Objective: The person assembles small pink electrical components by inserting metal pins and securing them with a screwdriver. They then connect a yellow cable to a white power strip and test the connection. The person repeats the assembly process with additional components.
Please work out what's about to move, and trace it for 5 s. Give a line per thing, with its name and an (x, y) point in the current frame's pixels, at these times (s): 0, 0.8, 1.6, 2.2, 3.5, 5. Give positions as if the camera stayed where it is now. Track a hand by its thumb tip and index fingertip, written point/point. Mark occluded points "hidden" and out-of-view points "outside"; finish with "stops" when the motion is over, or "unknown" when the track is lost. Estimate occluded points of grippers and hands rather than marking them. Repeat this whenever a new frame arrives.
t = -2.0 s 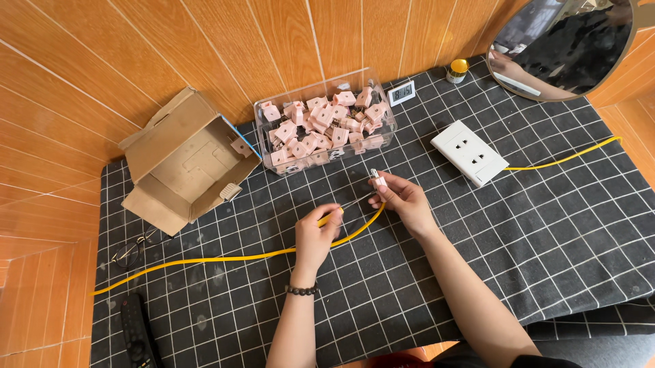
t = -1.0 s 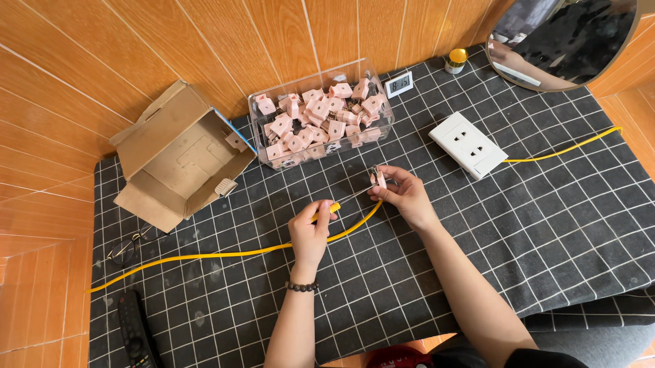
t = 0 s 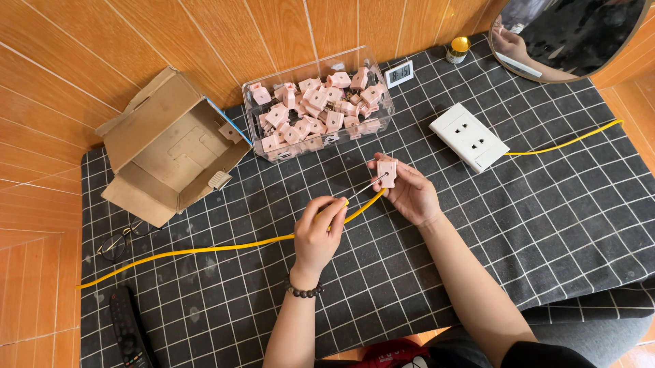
yellow-handled screwdriver: (346, 201) (340, 200) (337, 200) (353, 231) (350, 232) (346, 207)
pink plug shell half: (388, 174) (386, 172) (382, 173) (403, 166) (422, 142) (423, 146)
pink plug shell half: (385, 173) (380, 172) (376, 173) (393, 175) (412, 155) (411, 157)
small metal plug pin: hidden hidden hidden hidden (382, 162) (387, 178)
small metal plug pin: hidden hidden hidden hidden (386, 162) (392, 180)
left hand: (343, 206)/(346, 200) (332, 201)/(337, 196) (335, 199)/(336, 195) (360, 228)/(360, 218) (359, 218)/(357, 212) (350, 213)/(349, 200)
right hand: (397, 166)/(375, 154) (387, 172)/(376, 154) (382, 171)/(379, 153) (389, 167)/(388, 157) (420, 163)/(416, 148) (399, 169)/(391, 167)

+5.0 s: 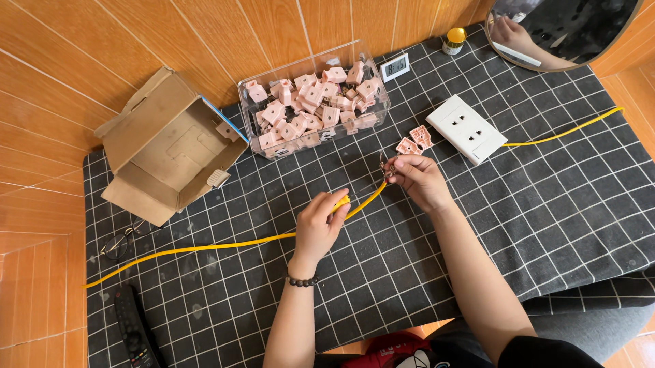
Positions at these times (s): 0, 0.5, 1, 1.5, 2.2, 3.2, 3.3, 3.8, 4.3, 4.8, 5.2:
yellow-handled screwdriver: (345, 200) (343, 199) (340, 197) (335, 198) (333, 199) (350, 219) (351, 221) (341, 203) (337, 202) stops
small metal plug pin: (385, 171) (381, 169) (377, 168) (375, 169) (377, 169) (351, 180) stops
small metal plug pin: (390, 172) (387, 172) (384, 171) (382, 171) (383, 171) (379, 168) (382, 172) (387, 178) (386, 178) (382, 181) (380, 181)
left hand: (349, 206)/(347, 193) (344, 203)/(345, 190) (332, 199)/(339, 189) (325, 196)/(333, 194) (340, 199)/(337, 197) (355, 222)/(354, 213) (357, 224)/(356, 214) (343, 207)/(345, 196) (337, 203)/(339, 194) (328, 199)/(334, 194) (323, 194)/(330, 194)
right hand: (396, 161)/(389, 160) (393, 166)/(387, 166) (385, 170)/(384, 170) (380, 173)/(379, 171) (384, 167)/(381, 167) (390, 163)/(376, 159) (388, 171)/(377, 164) (389, 169)/(381, 168) (387, 171)/(383, 169) (379, 174)/(379, 172) (375, 176)/(375, 173)

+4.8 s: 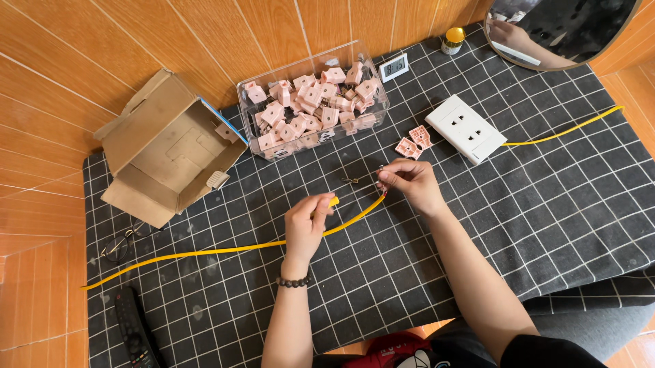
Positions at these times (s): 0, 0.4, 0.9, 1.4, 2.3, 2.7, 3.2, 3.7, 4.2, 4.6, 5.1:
yellow-handled screwdriver: (335, 200) (332, 201) (338, 202) (348, 215) (349, 218) (340, 211) (274, 192) (346, 216) (336, 214) stops
loose yellow cable: (246, 247) (246, 247) (247, 246) (245, 245) (248, 242) (242, 242) (197, 239) stops
pink plug shell half: (420, 137) (420, 137) (420, 137) (420, 137) (420, 137) (420, 137) (420, 137) (420, 137) (420, 135) (412, 149) (411, 153)
pink plug shell half: (407, 148) (407, 148) (407, 148) (407, 148) (407, 148) (407, 148) (407, 148) (407, 148) (407, 148) (397, 158) (399, 163)
small metal plug pin: (382, 181) (379, 181) (382, 177) (390, 174) (396, 180) (398, 178) (374, 180) (356, 202) stops
left hand: (327, 199)/(333, 194) (322, 194)/(329, 194) (336, 200)/(341, 198) (354, 218)/(350, 211) (353, 221)/(351, 214) (347, 215)/(342, 208) (284, 192)/(275, 188) (348, 207)/(356, 199) (343, 203)/(345, 200) stops
right hand: (379, 174)/(378, 172) (374, 176)/(374, 173) (380, 171)/(379, 168) (391, 165)/(386, 170) (392, 169)/(395, 179) (394, 166)/(396, 176) (374, 172)/(373, 174) (355, 207)/(350, 202) (400, 158)/(400, 145) (411, 156)/(412, 150) (412, 159)/(420, 148)

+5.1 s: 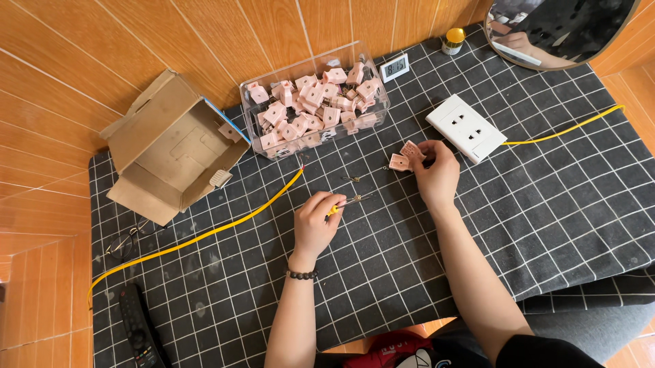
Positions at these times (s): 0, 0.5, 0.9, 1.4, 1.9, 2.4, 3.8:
yellow-handled screwdriver: (334, 210) (326, 209) (331, 210) (337, 211) (338, 211) (338, 211) (343, 198)
pink plug shell half: (412, 152) (386, 172) (367, 197) (365, 204) (364, 204) (365, 203) (389, 164)
small metal plug pin: (354, 198) (349, 195) (353, 199) (356, 201) (355, 201) (357, 201) (377, 159)
right hand: (413, 159)/(421, 148) (391, 162)/(384, 160) (362, 204)/(356, 191) (360, 212)/(353, 200) (359, 212)/(352, 200) (360, 208)/(354, 197) (379, 167)/(383, 152)

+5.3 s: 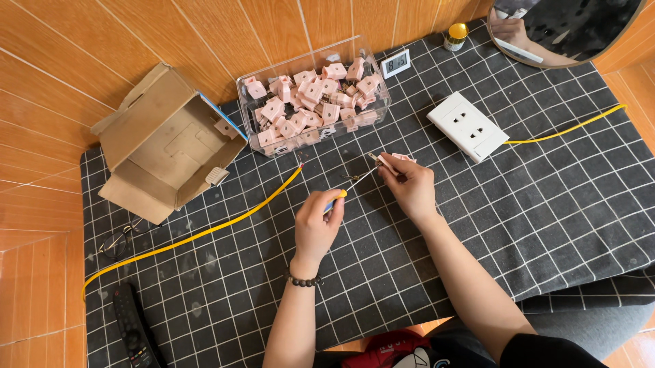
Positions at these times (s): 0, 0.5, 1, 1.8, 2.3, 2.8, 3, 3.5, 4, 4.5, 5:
yellow-handled screwdriver: (342, 194) (343, 196) (344, 197) (341, 193) (343, 196) (343, 195) (337, 195) (318, 188) (313, 202) (323, 205) (342, 209)
pink plug shell half: (387, 165) (387, 165) (386, 165) (387, 165) (387, 165) (386, 165) (379, 168) (366, 178) stops
small metal plug pin: (375, 159) (375, 158) (375, 160) (375, 158) (375, 159) (373, 159) (370, 164) (362, 169) stops
left hand: (343, 199)/(340, 193) (345, 197)/(344, 191) (340, 196)/(341, 193) (342, 195)/(341, 191) (335, 196)/(335, 188) (340, 196)/(341, 188) (332, 193)/(334, 187) (329, 191)/(317, 181) (322, 187)/(325, 189) (333, 191)/(329, 176) (345, 200)/(344, 184)
right hand: (380, 169)/(383, 154) (380, 169)/(382, 154) (379, 170)/(382, 154) (380, 169)/(383, 154) (380, 170)/(382, 155) (379, 171)/(381, 156) (375, 169)/(374, 162) (367, 172)/(357, 177) stops

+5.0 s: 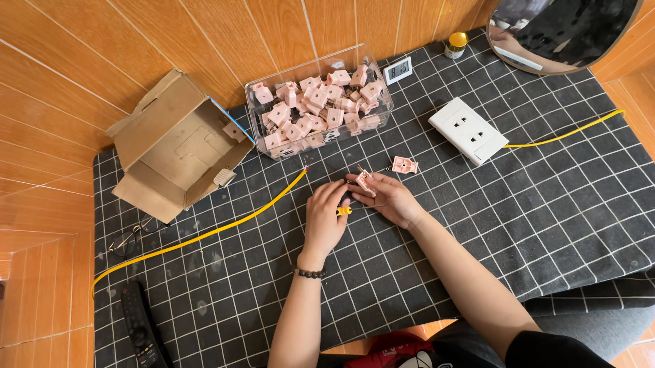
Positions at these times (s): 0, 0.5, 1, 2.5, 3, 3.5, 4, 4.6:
yellow-handled screwdriver: (345, 211) (344, 210) (342, 209) (340, 209) (328, 206) (333, 209) stops
pink plug shell half: (365, 182) (367, 184) (368, 184) (372, 181) (363, 187) (361, 194) (360, 198) (360, 199)
small metal plug pin: (350, 180) (348, 183) (346, 186) (352, 190) (347, 193) (351, 195) stops
small metal plug pin: (361, 171) (362, 171) (363, 172) (367, 170) (360, 176) (356, 186) stops
left hand: (348, 202)/(348, 186) (345, 201)/(348, 190) (344, 200)/(344, 193) (342, 200)/(347, 192) stops
right hand: (367, 176)/(357, 177) (367, 177)/(357, 179) (368, 176)/(355, 179) (373, 175)/(361, 178) (363, 184)/(356, 191) (359, 193)/(355, 199) (357, 200)/(353, 203) (356, 206)/(353, 202)

